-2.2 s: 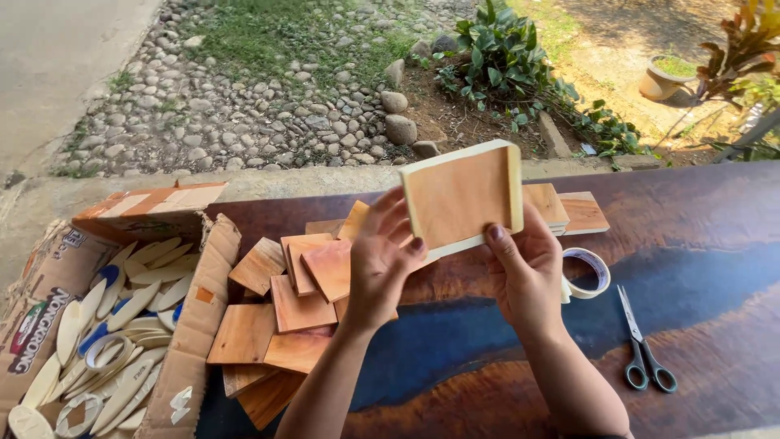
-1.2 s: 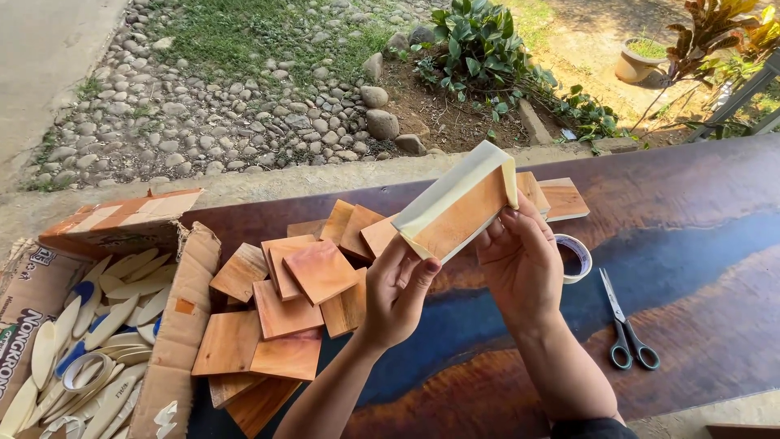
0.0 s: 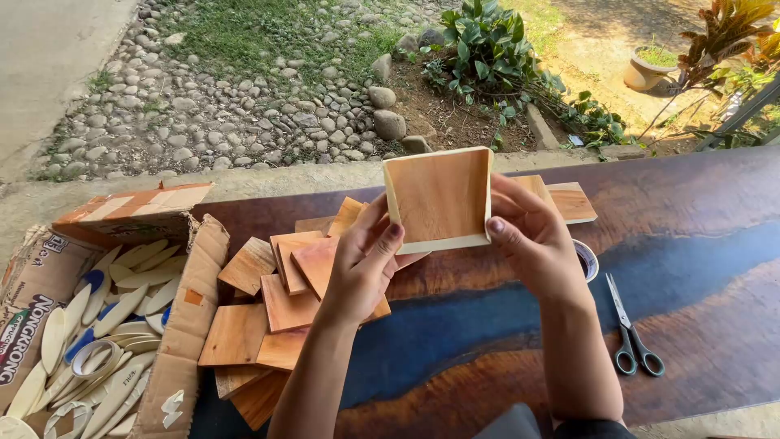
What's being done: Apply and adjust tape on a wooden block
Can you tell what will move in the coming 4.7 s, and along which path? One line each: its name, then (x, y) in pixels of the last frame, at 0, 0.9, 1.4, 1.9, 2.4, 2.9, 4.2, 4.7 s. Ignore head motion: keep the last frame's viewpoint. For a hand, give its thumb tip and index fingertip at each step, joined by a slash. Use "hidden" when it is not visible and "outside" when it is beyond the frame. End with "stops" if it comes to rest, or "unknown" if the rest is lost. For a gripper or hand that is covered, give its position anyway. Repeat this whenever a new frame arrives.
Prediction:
square wooden block with taped edges: (439, 200) (448, 229) (455, 234) (456, 237) (447, 244) (452, 251) (450, 245) (449, 246)
left hand: (396, 223)/(399, 182) (397, 272)/(395, 176) (413, 250)/(411, 188) (414, 251)/(412, 201) (406, 242)/(408, 209) (416, 239)/(412, 214) (409, 231)/(417, 212) (410, 229)/(416, 224)
right hand: (491, 217)/(487, 173) (483, 257)/(485, 179) (495, 244)/(499, 185) (496, 233)/(503, 179) (492, 227)/(486, 196) (497, 222)/(494, 203) (496, 218)/(492, 202) (491, 219)/(490, 211)

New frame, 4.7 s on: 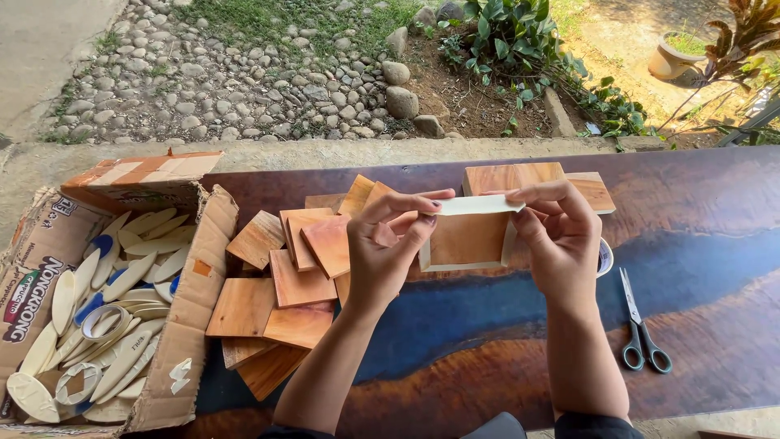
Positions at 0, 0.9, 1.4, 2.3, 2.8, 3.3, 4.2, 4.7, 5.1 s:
left hand: (431, 214)/(437, 209) (449, 225)/(434, 226) (451, 216)/(452, 199) (449, 221)/(452, 202) (466, 231)/(468, 215) (450, 223)/(452, 200) (449, 221)/(442, 188) (443, 207)/(445, 178) (441, 212)/(447, 180)
right hand: (515, 207)/(514, 199) (502, 213)/(514, 204) (485, 213)/(479, 196) (498, 229)/(478, 204) (473, 231)/(490, 212) (492, 234)/(478, 203) (474, 222)/(477, 191) (479, 212)/(484, 181) (478, 213)/(483, 183)

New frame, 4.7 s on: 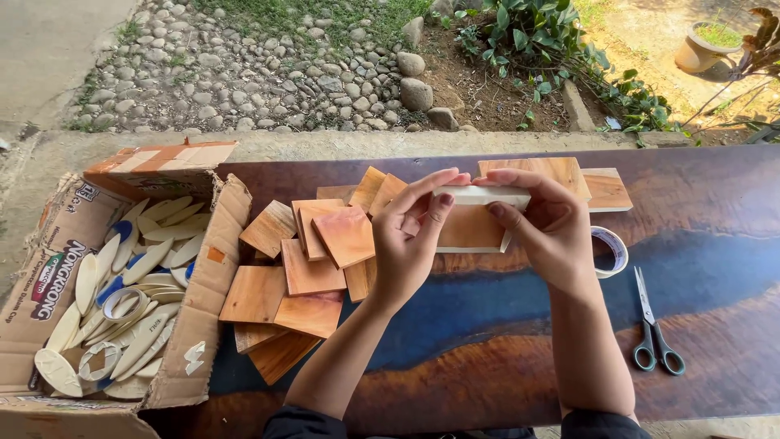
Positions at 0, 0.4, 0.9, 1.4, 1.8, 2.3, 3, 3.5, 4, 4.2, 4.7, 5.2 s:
square wooden block with taped edges: (477, 219) (477, 223) (477, 233) (477, 229) (476, 234) (468, 216) (488, 224) (492, 227) (492, 229) (489, 229) (490, 223) (508, 215)
left hand: (452, 197)/(454, 168) (449, 202)/(456, 170) (453, 217)/(464, 199) (462, 221)/(467, 206) (463, 220)/(467, 204) (436, 204)/(443, 175) (441, 230)/(449, 182) (440, 244)/(453, 178) (438, 242)/(453, 188) (440, 242)/(451, 194) (442, 229)/(450, 163) (457, 244)/(444, 155)
right hand: (488, 203)/(494, 173) (487, 205)/(493, 174) (482, 214)/(486, 185) (482, 204)/(483, 185) (472, 210)/(473, 191) (490, 218)/(501, 168) (508, 230)/(527, 181) (517, 232)/(537, 182) (511, 234)/(534, 187) (508, 236)/(532, 188) (511, 226)/(531, 177) (523, 218)/(549, 172)

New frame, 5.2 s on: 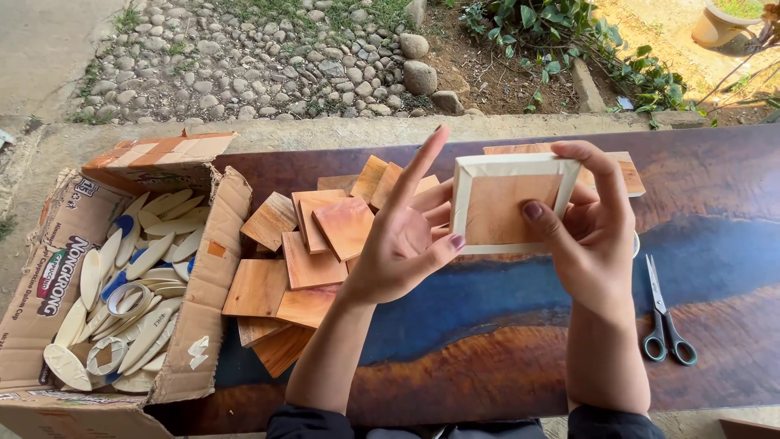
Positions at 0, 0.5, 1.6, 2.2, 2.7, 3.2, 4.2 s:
square wooden block with taped edges: (513, 204) (515, 202) (504, 195) (493, 207) (493, 209) (498, 209) (499, 211)
left hand: (460, 236)/(444, 142) (462, 250)/(462, 154) (457, 241)/(439, 152) (446, 251)/(429, 165) (446, 251)/(430, 163) (451, 249)/(440, 161) (455, 247)/(451, 167)
right hand: (530, 206)/(558, 157) (532, 201)/(563, 153) (552, 211)/(576, 127) (529, 240)/(565, 161) (526, 238)/(567, 172) (545, 224)/(569, 169) (545, 206)/(568, 176)

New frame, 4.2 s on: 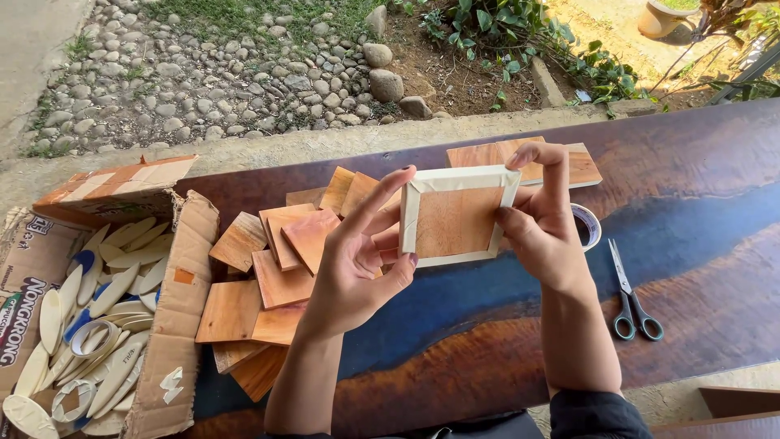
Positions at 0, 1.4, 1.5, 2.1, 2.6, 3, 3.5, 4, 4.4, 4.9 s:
square wooden block with taped edges: (457, 216) (477, 261) (488, 287) (444, 297) (449, 272) (446, 288) (450, 290) (449, 289) (451, 298) (449, 302)
left hand: (419, 255)/(405, 177) (433, 303)/(423, 218) (439, 324)/(435, 239) (431, 326)/(452, 322) (427, 307)/(409, 249) (411, 288)/(415, 249) (424, 304)/(425, 262) (416, 296)/(421, 256) (414, 297)/(424, 277) (415, 298)/(425, 282)
right hand: (500, 207)/(519, 176) (507, 303)/(533, 203) (512, 320)/(542, 236) (466, 292)/(452, 261) (466, 285)/(477, 238) (465, 296)/(467, 249) (470, 301)/(473, 254) (468, 297)/(470, 251) (471, 305)/(468, 256) (468, 307)/(463, 258)

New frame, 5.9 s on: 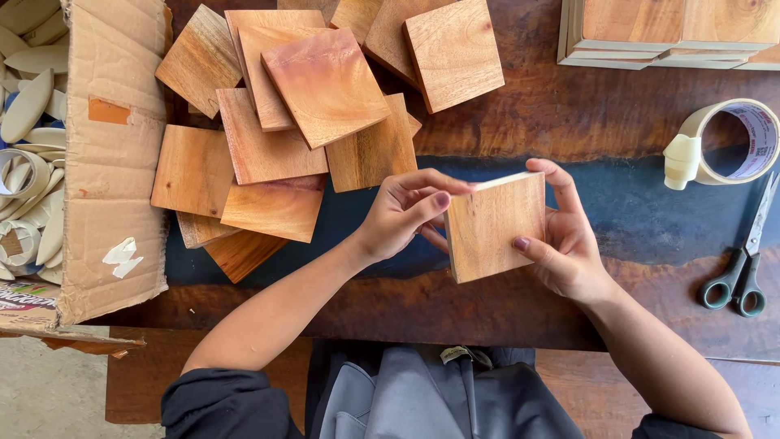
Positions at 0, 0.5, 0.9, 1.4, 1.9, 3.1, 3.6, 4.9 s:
square wooden block with taped edges: (495, 227) (507, 207) (513, 202) (509, 203) (500, 200) (486, 197) (480, 194) (472, 190)
left hand: (446, 198)/(468, 189) (464, 201)/(478, 155) (479, 226)/(478, 142) (487, 265)/(477, 146) (502, 259)/(461, 129) (482, 247)/(455, 143) (478, 251)/(450, 140) (473, 244)/(440, 134)
right hand: (520, 236)/(536, 162) (527, 217)/(552, 143) (535, 213)/(559, 141) (531, 214)/(552, 142) (524, 217)/(549, 147) (498, 246)/(546, 160) (517, 245)/(543, 145) (531, 234)/(536, 151)

